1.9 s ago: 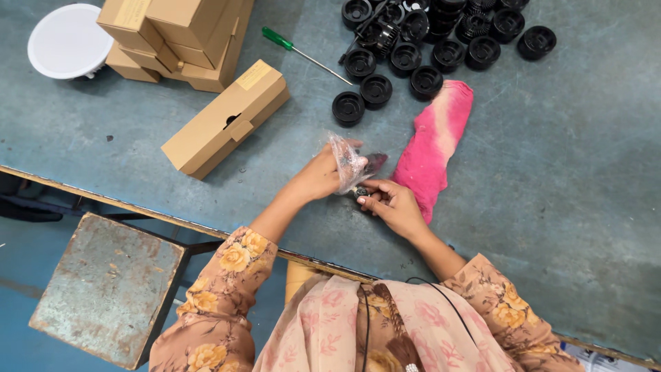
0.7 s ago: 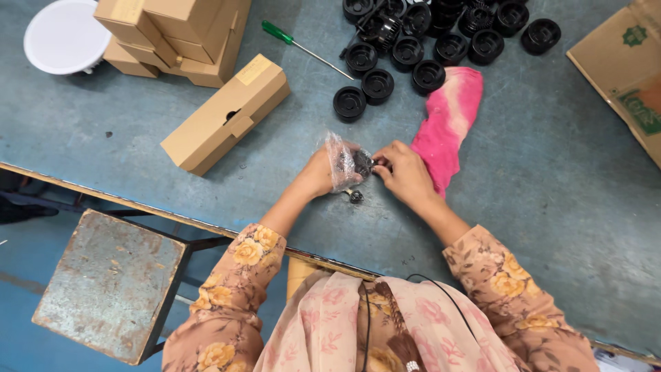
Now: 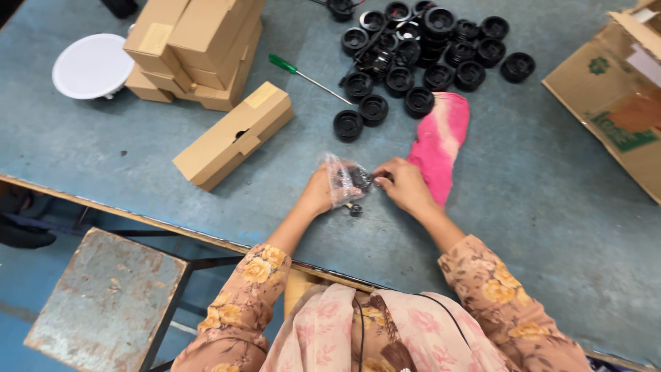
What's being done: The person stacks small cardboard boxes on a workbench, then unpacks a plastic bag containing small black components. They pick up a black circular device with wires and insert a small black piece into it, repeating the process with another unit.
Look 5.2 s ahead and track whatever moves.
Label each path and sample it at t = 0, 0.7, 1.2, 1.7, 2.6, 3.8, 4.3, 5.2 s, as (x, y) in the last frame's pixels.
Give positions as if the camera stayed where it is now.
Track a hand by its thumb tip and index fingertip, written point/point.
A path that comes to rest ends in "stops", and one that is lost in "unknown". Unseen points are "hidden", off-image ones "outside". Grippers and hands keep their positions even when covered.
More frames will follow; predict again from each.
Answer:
black round finned housing: (373, 110) (373, 110) (373, 110) (373, 110) (373, 110) (408, 156) (412, 165) (424, 194)
black cable with red wire tips: hidden hidden hidden hidden (459, 152) (457, 190) (449, 197) (423, 189)
black cable with red wire tips: hidden hidden hidden hidden (426, 178) (433, 140) stops
left hand: (360, 195)/(353, 168) (354, 177)/(354, 169) (339, 179)/(346, 167) (364, 57)/(357, 44) (419, 163)/(416, 145) (385, 140)/(423, 142) (403, 170)/(419, 143) (419, 210)/(424, 185)
right hand: (377, 180)/(375, 172) (386, 179)/(383, 173) (393, 115)/(391, 109) (413, 154)/(407, 161) (471, 137)/(465, 130) (464, 213)/(470, 198) (456, 214)/(459, 202) (433, 214)/(434, 212)

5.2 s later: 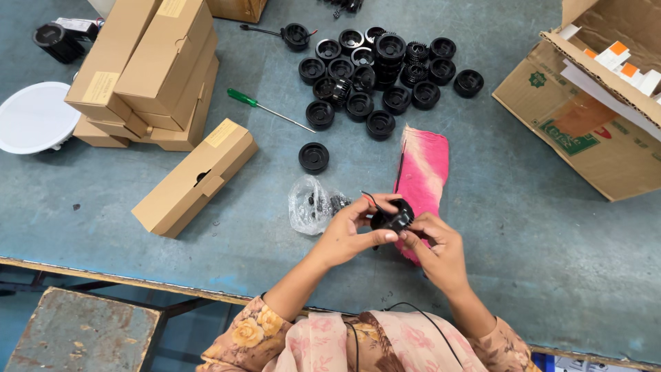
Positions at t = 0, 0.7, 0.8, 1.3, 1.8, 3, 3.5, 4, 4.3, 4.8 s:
black round finned housing: (393, 218) (375, 216) (375, 213) (378, 200) (382, 199) (272, 35) (272, 43) stops
black round finned housing: (389, 48) (389, 48) (389, 48) (389, 48) (389, 48) (389, 48) (389, 44) (322, 139) (336, 214) (346, 216)
black cable with red wire tips: (390, 215) (367, 206) (366, 203) (372, 196) (397, 236) (247, 44) stops
black cable with red wire tips: (400, 174) (400, 174) (400, 174) (400, 174) (400, 174) (400, 174) (400, 174) (400, 174) (400, 174) (429, 174)
left hand: (390, 235)/(392, 209) (372, 213)/(371, 213) (370, 211)/(372, 211) (380, 217)/(371, 184) (393, 230)/(382, 176) (297, 58)/(272, 28) (397, 69)/(393, 32) (330, 162)/(323, 123) (333, 220)/(343, 203) (326, 208)/(360, 199)
right hand: (405, 235)/(406, 232) (367, 235)/(382, 196) (365, 234)/(381, 195) (367, 223)/(392, 185) (398, 221)/(394, 209) (428, 257)/(439, 239) (432, 244)/(439, 228) (408, 217)/(408, 211) (388, 174)/(399, 167) (436, 172)/(434, 166)

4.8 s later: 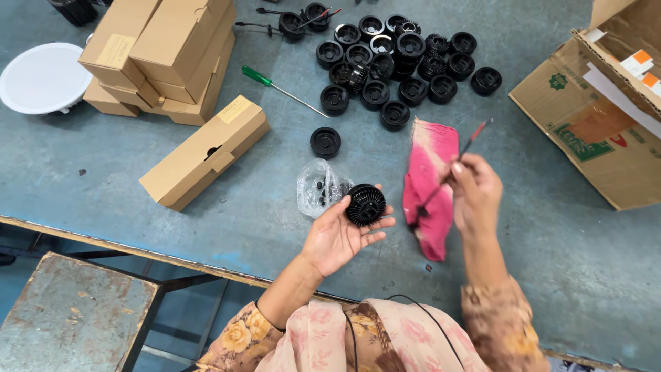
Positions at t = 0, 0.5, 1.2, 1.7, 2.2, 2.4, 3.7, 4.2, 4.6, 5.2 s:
black round finned housing: (365, 205) (368, 209) (381, 220) (390, 233) (386, 233) (396, 242) (383, 247) (384, 246) stops
black cable with red wire tips: (452, 168) (400, 239) (403, 238) (405, 241) (407, 246) (397, 228) (374, 189) (394, 181) (396, 182) (386, 184)
left hand: (344, 195)/(377, 190) (352, 201)/(379, 187) (379, 225)/(387, 195) (395, 256)/(395, 208) (394, 256)/(398, 209) (403, 268)/(409, 223) (370, 212)/(375, 196) (379, 223)/(382, 201) (383, 231)/(384, 203) (397, 260)/(386, 213)
right hand: (453, 169)/(451, 163) (407, 248)/(401, 248) (406, 245)/(399, 245) (405, 241)/(402, 247) (404, 253)/(397, 251) (406, 253)/(401, 246) (386, 265)/(387, 225) (387, 265)/(389, 225) (387, 266)/(389, 226) (385, 260)/(392, 220)

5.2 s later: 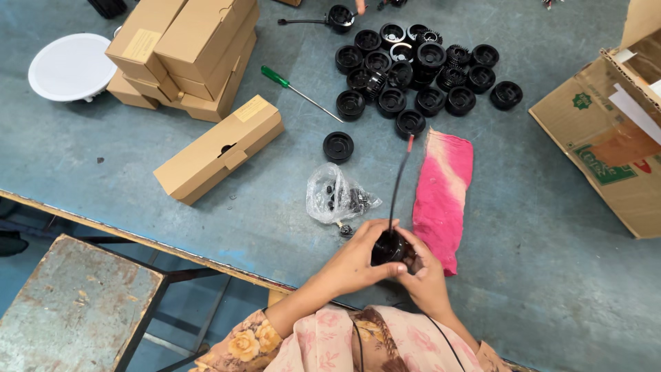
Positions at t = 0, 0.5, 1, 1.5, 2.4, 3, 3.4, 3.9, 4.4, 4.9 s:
black round finned housing: (389, 249) (392, 238) (395, 234) (388, 217) (380, 162) (373, 164) stops
black cable with red wire tips: (396, 191) (373, 191) (390, 200) (401, 241) (413, 215) (419, 210) (435, 248) (422, 242) (411, 239) (408, 240)
small black grommet: hidden hidden hidden hidden hidden hidden (331, 193) (364, 225) (372, 229) (376, 237)
left hand: (402, 270)/(394, 221) (398, 246)/(397, 218) (396, 238)/(400, 218) (389, 220)/(390, 199) (385, 179)/(391, 145) (327, 195)/(328, 184) (329, 196)/(333, 187) (358, 228)/(366, 219) (364, 233)/(369, 225) (369, 246)/(371, 234)
right hand: (390, 268)/(400, 228) (405, 254)/(408, 227) (404, 262)/(420, 226) (417, 274)/(424, 247) (411, 227)/(417, 213) (416, 213)/(416, 203) (429, 244)/(425, 236) (397, 238)/(392, 221) (379, 235)/(380, 225) (378, 241)/(378, 234)

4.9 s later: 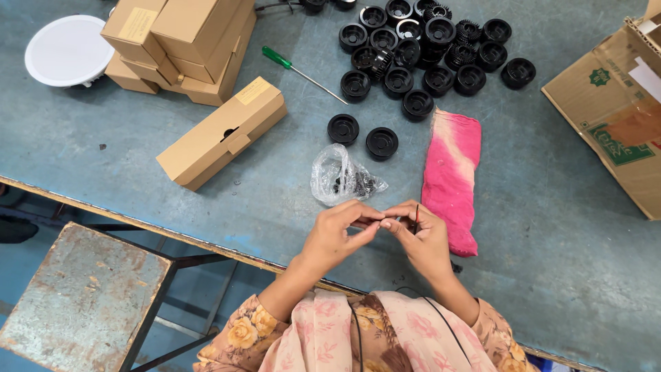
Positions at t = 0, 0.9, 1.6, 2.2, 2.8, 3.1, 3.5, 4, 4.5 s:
black cable with red wire tips: (416, 221) (410, 221) (419, 225) (420, 218) (407, 216) (404, 227) (405, 230) (407, 232) (409, 236)
small black grommet: (383, 218) (376, 207) (387, 209) (389, 210) (385, 213) (388, 219) stops
left hand: (376, 227)/(378, 216) (371, 211)/(372, 202) (364, 204)/(367, 195) (376, 220)/(379, 201) (380, 219)/(384, 209) (381, 225)/(387, 214) stops
right hand: (385, 222)/(385, 216) (382, 215)/(381, 203) (393, 214)/(397, 209) (398, 215)/(403, 202) (402, 220)/(393, 207) (403, 228)/(405, 219) (400, 231)/(401, 222) (400, 231)/(400, 223) (401, 241)/(403, 226)

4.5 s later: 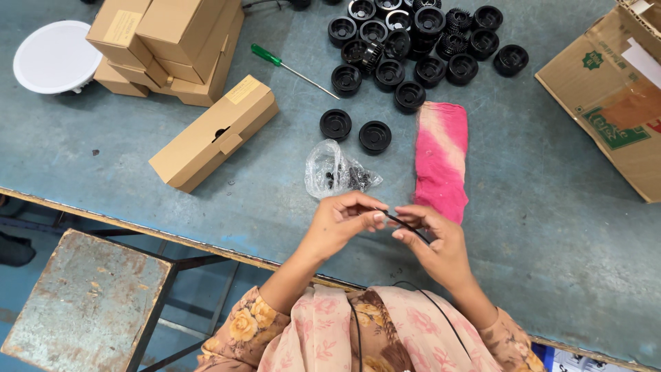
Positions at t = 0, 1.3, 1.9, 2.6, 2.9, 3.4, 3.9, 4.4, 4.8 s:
black round finned housing: (374, 137) (374, 137) (374, 137) (381, 135) (398, 139) (400, 182) (397, 186) (391, 182) (389, 182)
black cable with red wire tips: (407, 226) (404, 235) (405, 237) (438, 210) (451, 231) (439, 238) (440, 237) (432, 232) (434, 233)
small black grommet: (384, 214) (393, 227) (396, 231) (439, 212) (450, 230) (440, 241) (442, 239) (434, 234) (437, 236)
left hand: (377, 216)/(383, 207) (386, 229)/(392, 221) (388, 236)/(394, 226) (392, 161)/(396, 118) (406, 144)/(411, 122) (381, 176)/(413, 157) (387, 191)/(408, 160) (378, 170)/(405, 166) (379, 176)/(400, 164)
right hand: (399, 232)/(401, 217) (406, 238)/(403, 233) (409, 245)/(405, 240) (443, 221)/(439, 215) (456, 238)/(450, 232) (451, 253)/(442, 248) (451, 248)/(444, 243) (442, 246)/(439, 240) (444, 245)/(441, 238)

